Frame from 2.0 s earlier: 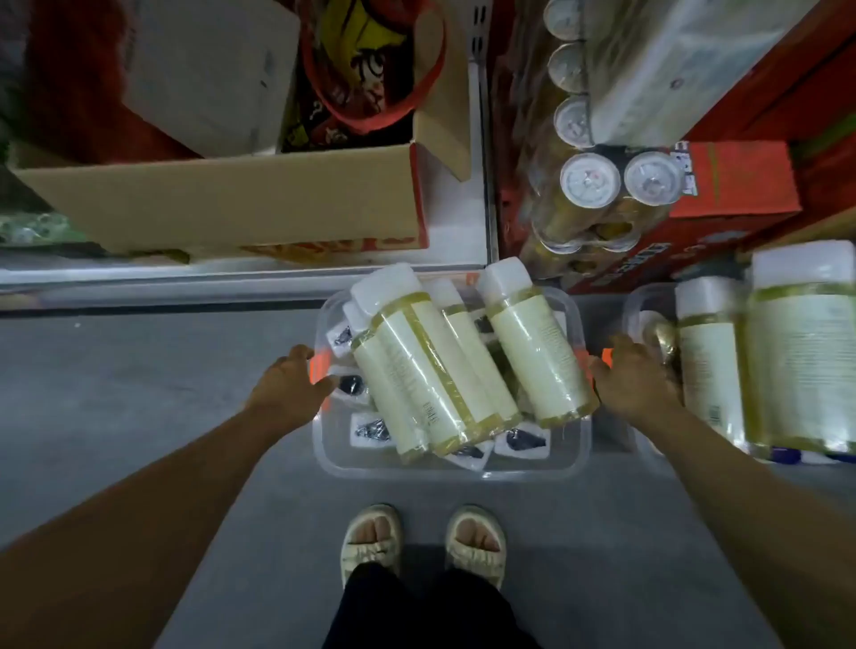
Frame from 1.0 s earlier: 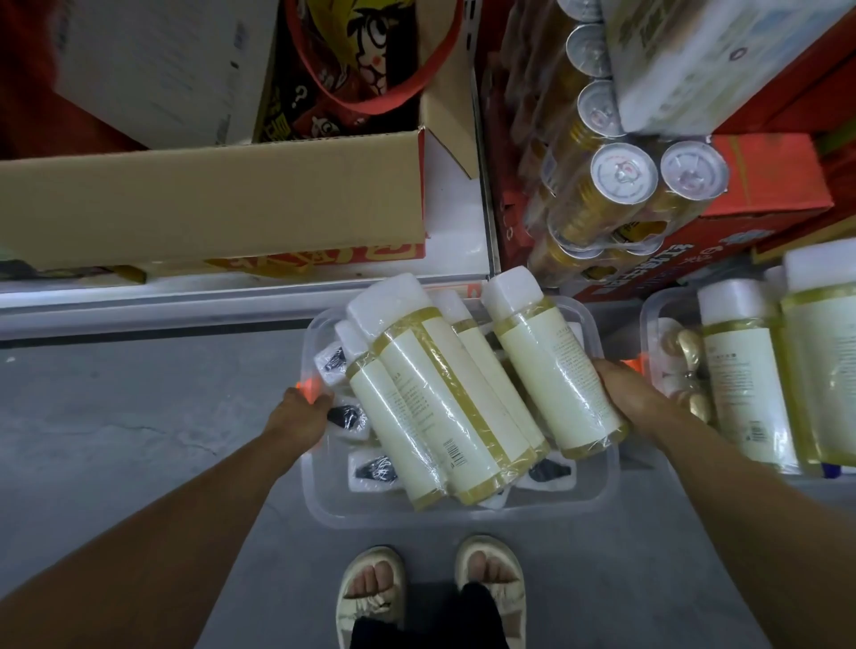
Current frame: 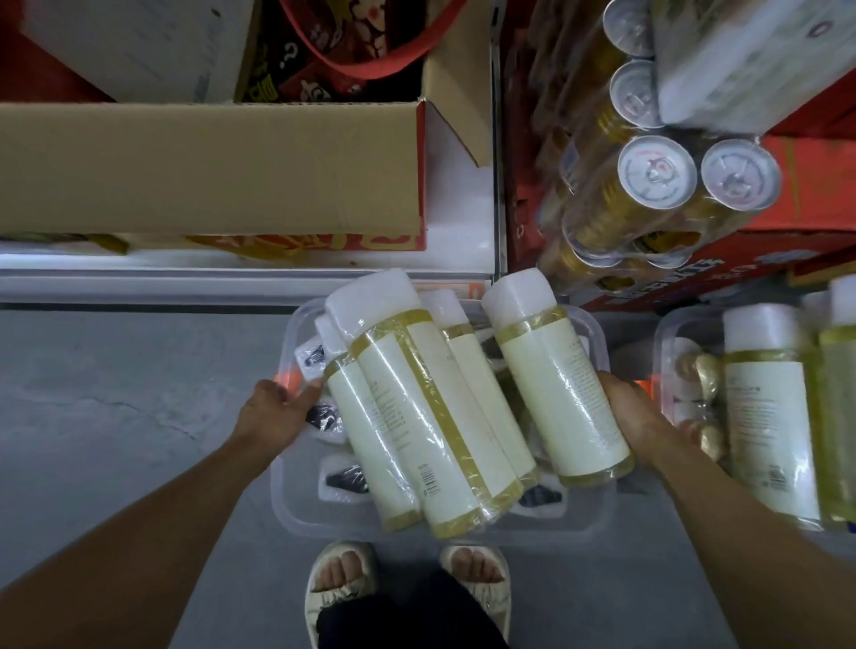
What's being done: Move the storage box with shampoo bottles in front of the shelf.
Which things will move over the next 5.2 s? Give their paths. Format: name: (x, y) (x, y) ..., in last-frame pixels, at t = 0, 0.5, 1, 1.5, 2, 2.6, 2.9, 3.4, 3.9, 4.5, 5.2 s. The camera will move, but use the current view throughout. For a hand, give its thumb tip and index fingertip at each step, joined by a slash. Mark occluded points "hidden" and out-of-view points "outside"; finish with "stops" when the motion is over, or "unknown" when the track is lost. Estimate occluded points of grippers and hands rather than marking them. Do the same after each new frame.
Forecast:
clear storage box with orange latches: (444, 418) (442, 420) (424, 464) (312, 567) hidden hidden hidden hidden hidden hidden outside
yellow shampoo bottle with white cap: (424, 401) (422, 404) (402, 447) (284, 562) hidden hidden hidden hidden hidden hidden outside
left hand: (318, 377)/(290, 401) (319, 382)/(294, 409) (295, 425)/(266, 462) (104, 548)/(64, 613) unknown
right hand: (581, 375)/(583, 400) (583, 373)/(584, 406) (571, 403)/(573, 433) (531, 429)/(549, 461) unknown

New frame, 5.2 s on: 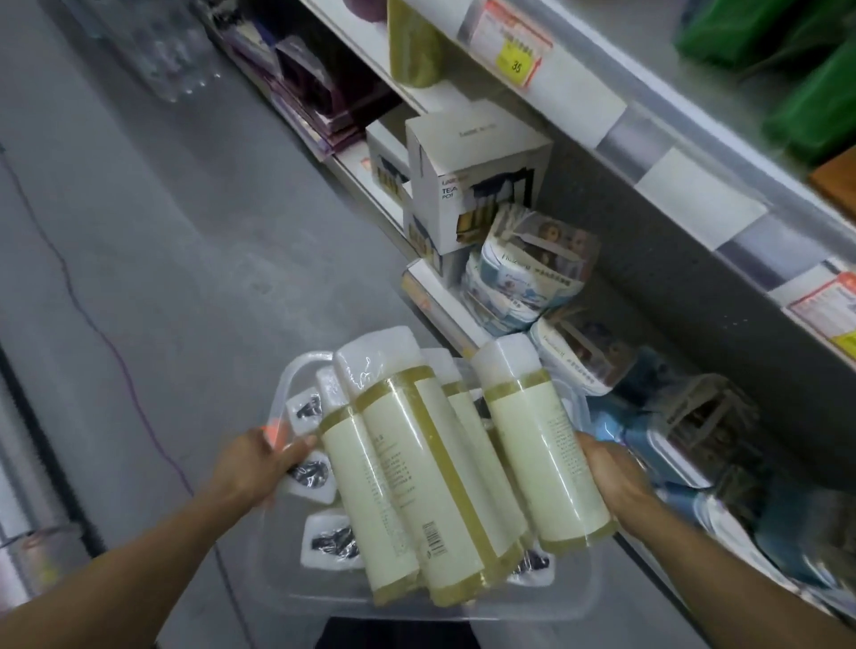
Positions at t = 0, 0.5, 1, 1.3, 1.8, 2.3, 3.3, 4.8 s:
clear storage box with orange latches: (428, 484) (413, 416) (395, 384) (390, 380) (394, 379) (392, 378) outside outside
yellow shampoo bottle with white cap: (424, 463) (413, 399) (393, 370) (389, 367) (388, 368) (386, 367) (383, 344) hidden
left hand: (315, 434)/(297, 467) (335, 370)/(313, 387) (333, 344)/(314, 355) (337, 337)/(314, 345) (337, 343)/(318, 348) (337, 346)/(322, 346) (346, 353)/(337, 324) unknown
right hand: (572, 429)/(567, 459) (528, 393)/(523, 418) (488, 373)/(488, 394) (479, 379)/(473, 403) (475, 383)/(469, 400) (473, 378)/(476, 392) (451, 376)/(483, 358) unknown

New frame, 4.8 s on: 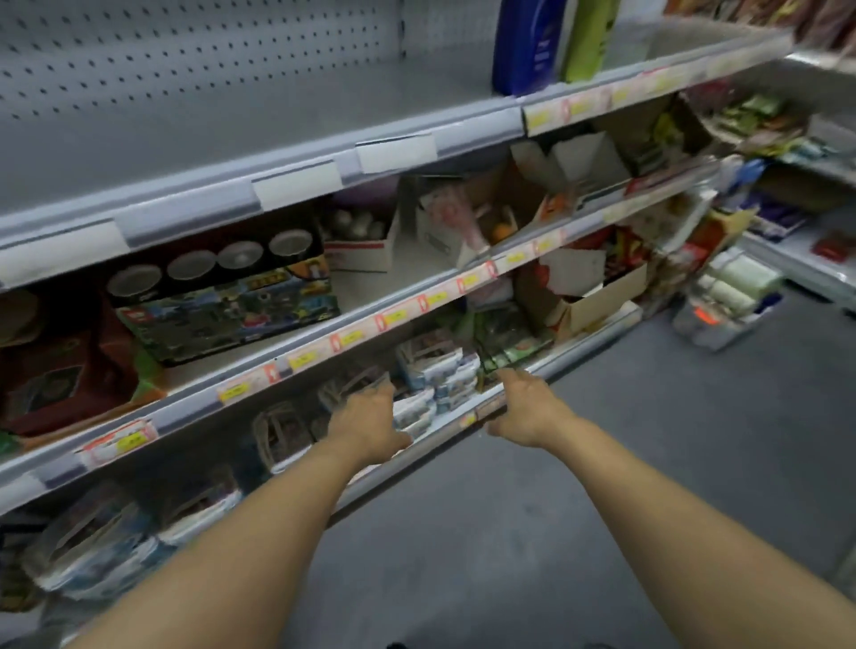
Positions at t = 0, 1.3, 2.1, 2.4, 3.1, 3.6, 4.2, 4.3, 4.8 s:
left hand: (412, 433)/(391, 391) (794, 261)/(777, 232) outside/(845, 202) outside/(829, 190) outside/(825, 205) (819, 222)/(787, 224) (770, 254)/(743, 258) (764, 261)/(739, 265) (729, 295)/(710, 300)
right hand: (483, 422)/(499, 369) outside outside outside outside outside/(848, 206) (802, 240)/(794, 235) (798, 245)/(788, 241) (768, 274)/(764, 275)

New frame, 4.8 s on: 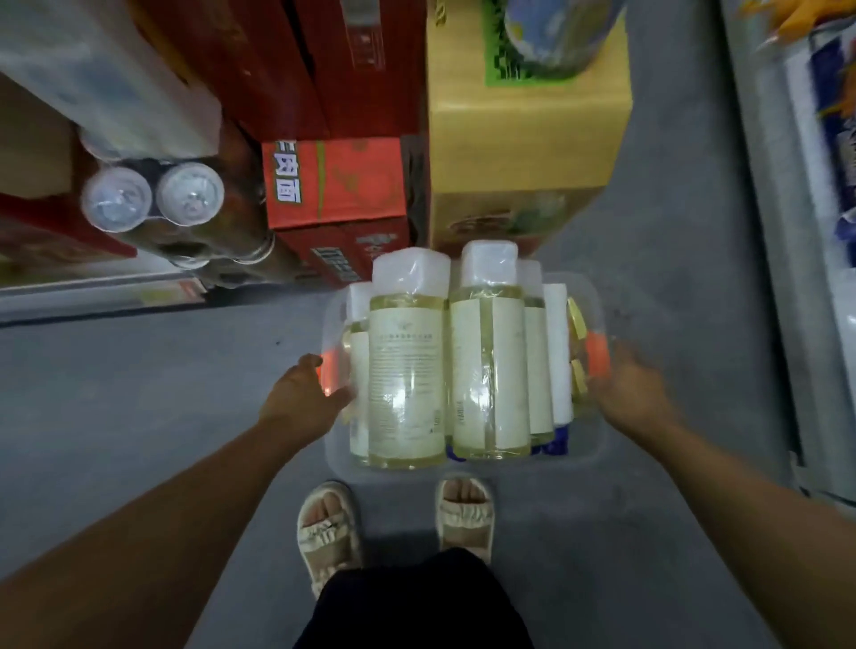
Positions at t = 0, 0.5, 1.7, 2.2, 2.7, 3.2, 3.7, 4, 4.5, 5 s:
clear storage box with orange latches: (464, 375) (461, 377) (454, 395) (397, 420) (272, 476) (10, 586) outside outside outside outside
left hand: (353, 381)/(320, 358) (351, 366)/(327, 366) (335, 357)/(321, 386) (233, 400)/(226, 439) outside outside outside outside outside outside
right hand: (595, 368)/(595, 360) (572, 354)/(591, 355) (558, 364)/(574, 372) (499, 368)/(518, 381) (344, 368)/(389, 378) outside outside outside outside outside

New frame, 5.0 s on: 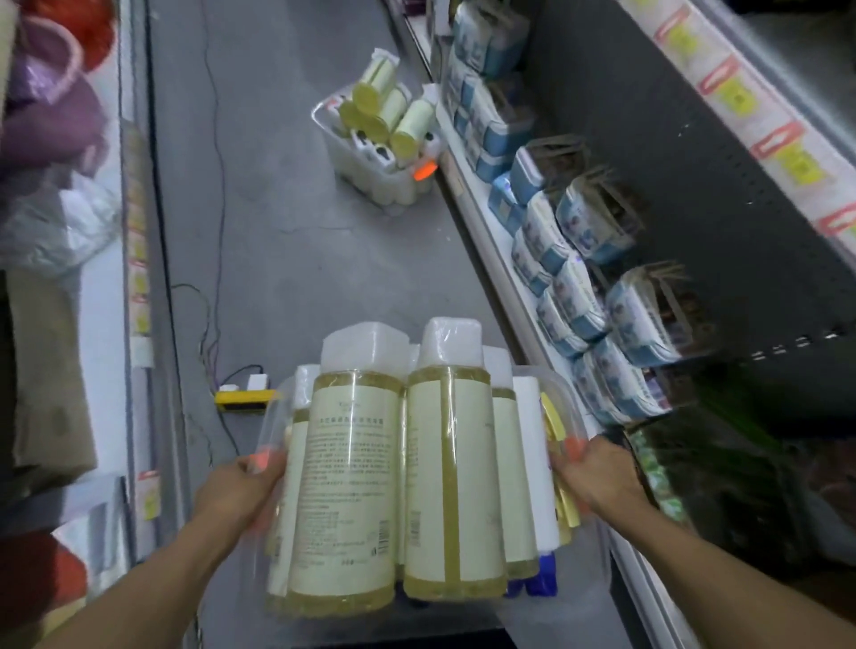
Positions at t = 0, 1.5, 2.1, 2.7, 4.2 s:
clear storage box with orange latches: (425, 498) (410, 217) (417, 234) (430, 250) (434, 249)
left hand: (294, 436)/(277, 485) (354, 147)/(341, 159) (402, 164)/(385, 173) (418, 186)/(403, 187) (411, 194)/(411, 191)
right hand: (546, 443)/(571, 466) (488, 212)/(492, 225) (476, 256)/(475, 268) (477, 280)/(480, 299) (461, 279)/(485, 289)

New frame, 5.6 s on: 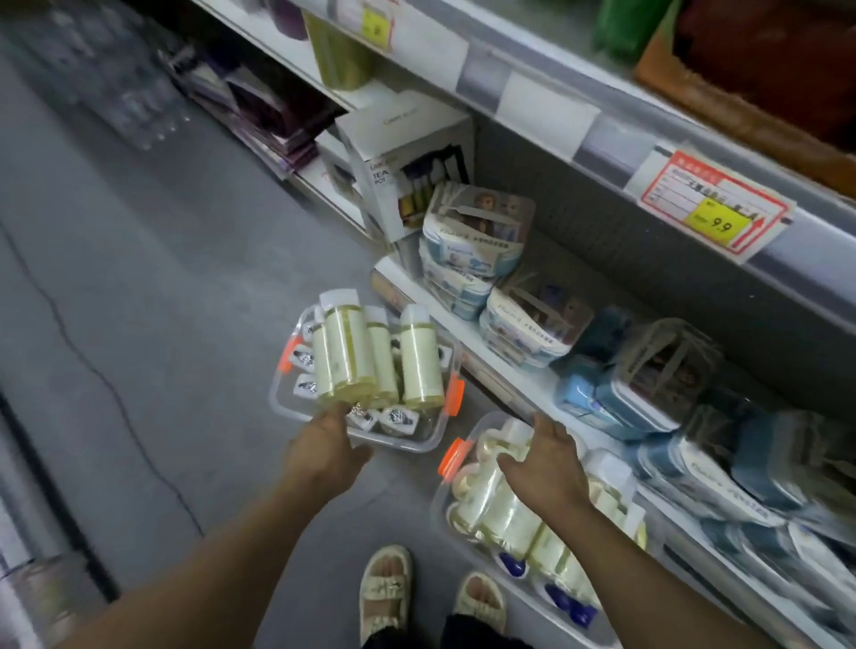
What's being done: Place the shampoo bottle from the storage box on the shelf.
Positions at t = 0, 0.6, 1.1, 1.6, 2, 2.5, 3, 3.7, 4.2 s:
yellow shampoo bottle with white cap: (349, 344) (349, 344) (349, 344) (358, 343) (343, 298) (302, 264) (300, 265) (332, 319) (348, 318)
left hand: (370, 443)/(346, 402) (272, 373)/(262, 352) (283, 366)/(275, 350) (304, 367)/(297, 352) (309, 306)/(305, 302) (291, 230)/(287, 247) (290, 261)/(288, 247) (335, 338)/(335, 313) (351, 334)/(350, 314)
right hand: (499, 449)/(533, 411) (352, 375)/(390, 348) (321, 355)/(371, 330) (331, 350)/(374, 337) (327, 328)/(363, 291) (283, 309)/(327, 260) (259, 288)/(313, 258) (404, 373)/(434, 349) (397, 372)/(435, 360)

